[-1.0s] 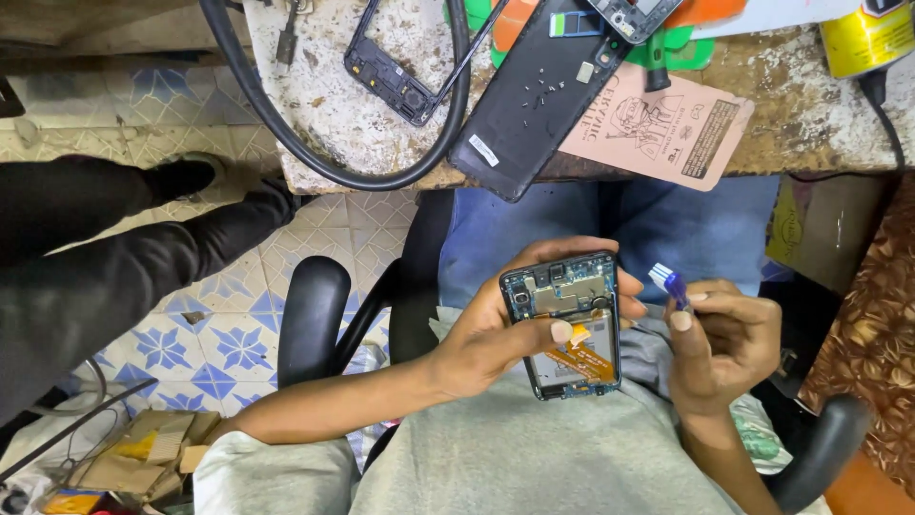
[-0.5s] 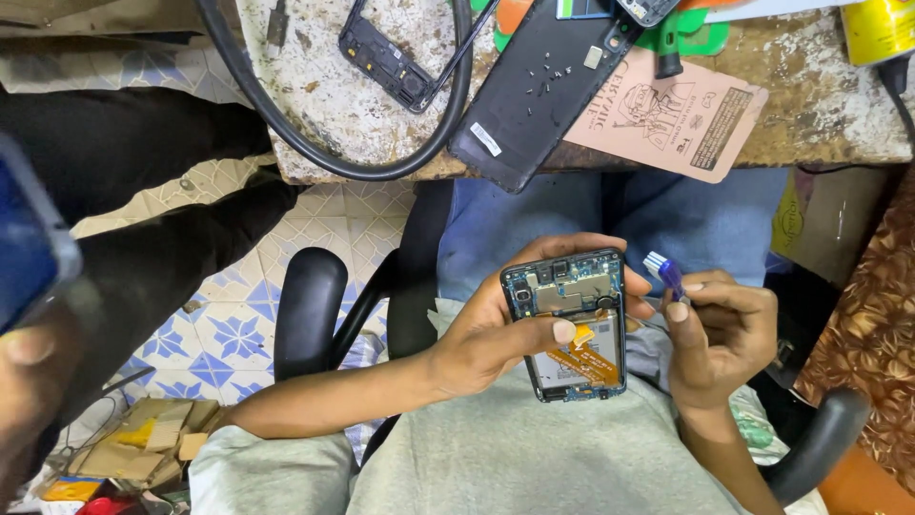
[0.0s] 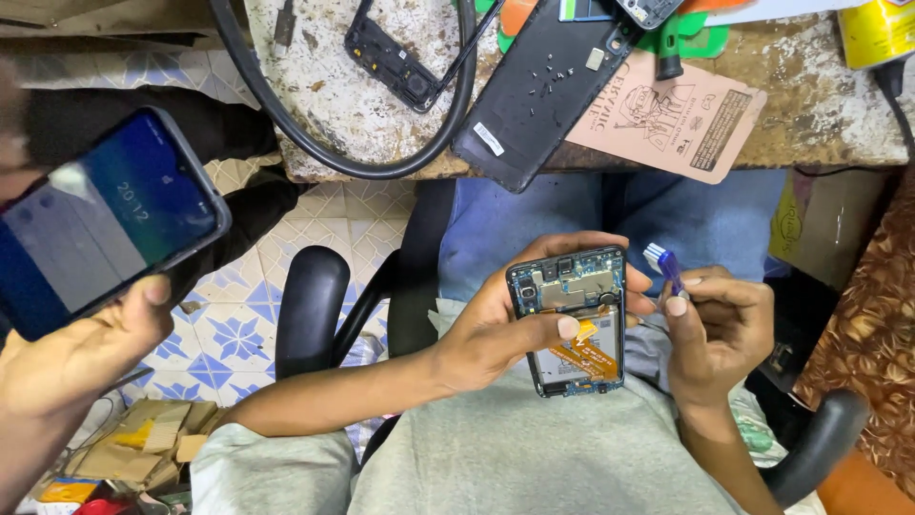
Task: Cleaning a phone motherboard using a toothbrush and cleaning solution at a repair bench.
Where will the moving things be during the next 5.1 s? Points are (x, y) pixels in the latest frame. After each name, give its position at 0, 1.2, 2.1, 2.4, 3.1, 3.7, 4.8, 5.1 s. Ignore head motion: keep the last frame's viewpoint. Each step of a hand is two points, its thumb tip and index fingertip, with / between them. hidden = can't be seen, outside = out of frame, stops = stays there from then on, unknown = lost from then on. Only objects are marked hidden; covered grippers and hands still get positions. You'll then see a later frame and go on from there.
opened smartphone with exposed motherboard: (569, 323) (570, 303) (565, 296) (570, 312) (577, 303) (569, 308) (561, 303) (561, 294)
blue toothbrush: (676, 286) (784, 72) stops
left hand: (579, 322)/(618, 243) (580, 309)/(620, 235) (560, 306)/(603, 219) (566, 329)/(620, 249) (567, 333)/(621, 265) (558, 322)/(620, 254) (548, 311)/(610, 229) (552, 302)/(598, 219)
right hand: (679, 293)/(700, 294) (831, 124)/(850, 92) (610, 302)/(643, 253) (585, 321)/(597, 315) (587, 330)/(597, 341) (578, 330)/(575, 319) (588, 343)/(598, 306) (582, 292)/(634, 238)

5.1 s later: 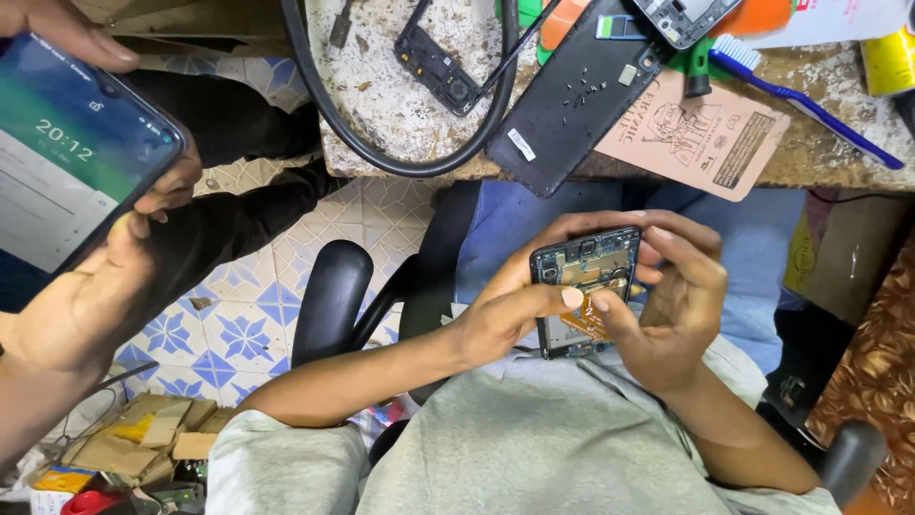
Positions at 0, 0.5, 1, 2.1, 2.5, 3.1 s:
opened smartphone with exposed motherboard: (585, 290) (585, 280) (554, 244) (563, 228) stops
left hand: (579, 294)/(625, 221) (602, 282)/(623, 200) (576, 242)/(579, 157) (613, 241)/(621, 170) (606, 232)/(617, 169) (599, 225)/(620, 175)
right hand: (605, 291)/(657, 241) (608, 271)/(656, 182) (567, 255)/(568, 203) (575, 238)/(578, 199) stops

